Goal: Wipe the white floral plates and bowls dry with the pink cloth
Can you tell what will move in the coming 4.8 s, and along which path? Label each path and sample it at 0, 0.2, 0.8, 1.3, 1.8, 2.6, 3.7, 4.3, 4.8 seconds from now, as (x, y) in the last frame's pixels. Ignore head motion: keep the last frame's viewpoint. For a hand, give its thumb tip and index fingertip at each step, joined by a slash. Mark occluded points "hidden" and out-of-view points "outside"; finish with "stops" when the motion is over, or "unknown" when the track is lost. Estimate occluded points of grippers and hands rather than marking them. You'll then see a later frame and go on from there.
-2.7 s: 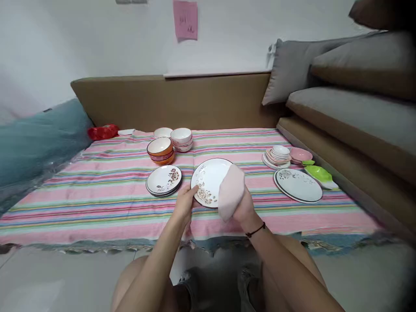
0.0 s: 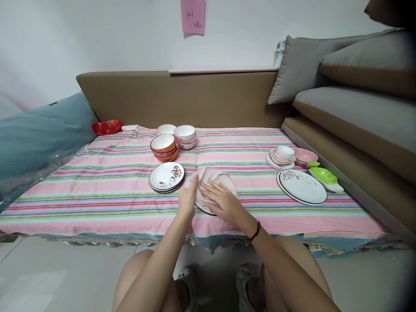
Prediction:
large white floral plate: (213, 192) (209, 186) (218, 191) (220, 204) (207, 186) (214, 210) (214, 209) (216, 191) (216, 210)
pink cloth: (214, 186) (214, 182) (216, 195) (223, 202) (214, 203) (222, 207) (222, 209) (225, 198) (226, 205)
left hand: (198, 175)/(199, 178) (201, 177)/(198, 175) (204, 177)/(207, 175) (213, 182)/(217, 176) (188, 174)/(189, 175) (208, 183)/(208, 187) (207, 183)/(209, 186) (199, 177)/(202, 183) (205, 180)/(209, 193)
right hand: (204, 203)/(197, 192) (208, 200)/(204, 203) (212, 191)/(211, 179) (219, 180)/(219, 173) (222, 182)/(220, 183) (223, 185)/(229, 190) (219, 184)/(225, 189) (229, 181)/(228, 183) (224, 183)/(223, 186)

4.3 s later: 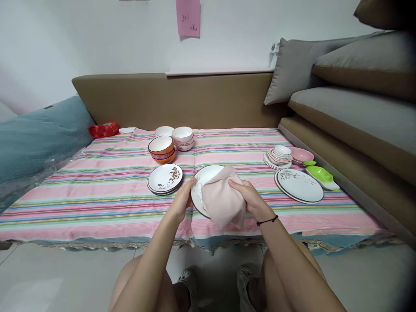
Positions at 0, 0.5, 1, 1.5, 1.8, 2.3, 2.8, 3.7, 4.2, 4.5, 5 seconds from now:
large white floral plate: (215, 192) (215, 211) (208, 182) (218, 204) (217, 224) (207, 180) (214, 203) (214, 191) (219, 194) (217, 194) (205, 188)
pink cloth: (224, 198) (224, 206) (214, 194) (230, 201) (229, 214) (215, 193) (229, 202) (212, 195) (222, 196) (216, 199) (217, 199)
left hand: (197, 178)/(201, 185) (203, 181)/(208, 194) (190, 175)/(195, 184) (212, 189)/(210, 197) (215, 200)/(207, 209) (194, 175)/(197, 176) (196, 174)/(214, 177) (195, 177)/(210, 175) (197, 178)/(212, 175) (198, 181)/(212, 178) (184, 178)/(198, 173)
right hand: (228, 182)/(227, 184) (223, 184)/(222, 186) (222, 183)/(220, 183) (227, 184)/(225, 186) (219, 198)/(217, 199) (221, 184)/(221, 182) (228, 183)/(231, 189) (204, 202)/(202, 191) (209, 195)/(211, 184) (203, 205)/(196, 195) (211, 203)/(202, 193)

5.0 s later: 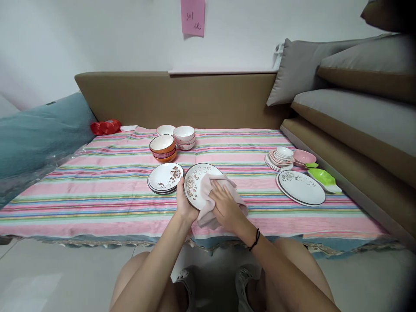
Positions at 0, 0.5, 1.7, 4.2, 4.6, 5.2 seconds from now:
large white floral plate: (206, 187) (219, 197) (219, 196) (230, 187) (225, 188) (228, 196)
pink cloth: (218, 199) (226, 199) (225, 208) hidden hidden (250, 235)
left hand: (185, 178)/(200, 172) (199, 179)/(213, 177) (199, 181)/(214, 179) (212, 183)/(210, 189) (204, 181)/(204, 187) (205, 184)/(203, 192)
right hand: (212, 203)/(203, 193) (219, 191)/(213, 177) (211, 197)/(206, 185) unknown

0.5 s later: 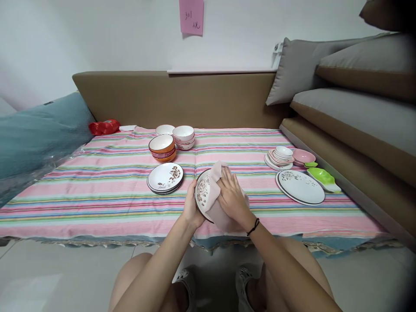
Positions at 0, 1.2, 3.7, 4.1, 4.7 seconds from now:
large white floral plate: (218, 197) (219, 196) (229, 186) (224, 188) (227, 196)
pink cloth: (225, 198) (224, 208) hidden hidden (249, 234)
left hand: (198, 179)/(212, 177) (198, 181)/(214, 178) (212, 183)/(210, 189) (204, 181)/(203, 187) (204, 184)/(202, 192)
right hand: (219, 191)/(212, 177) (211, 197)/(205, 184) unknown

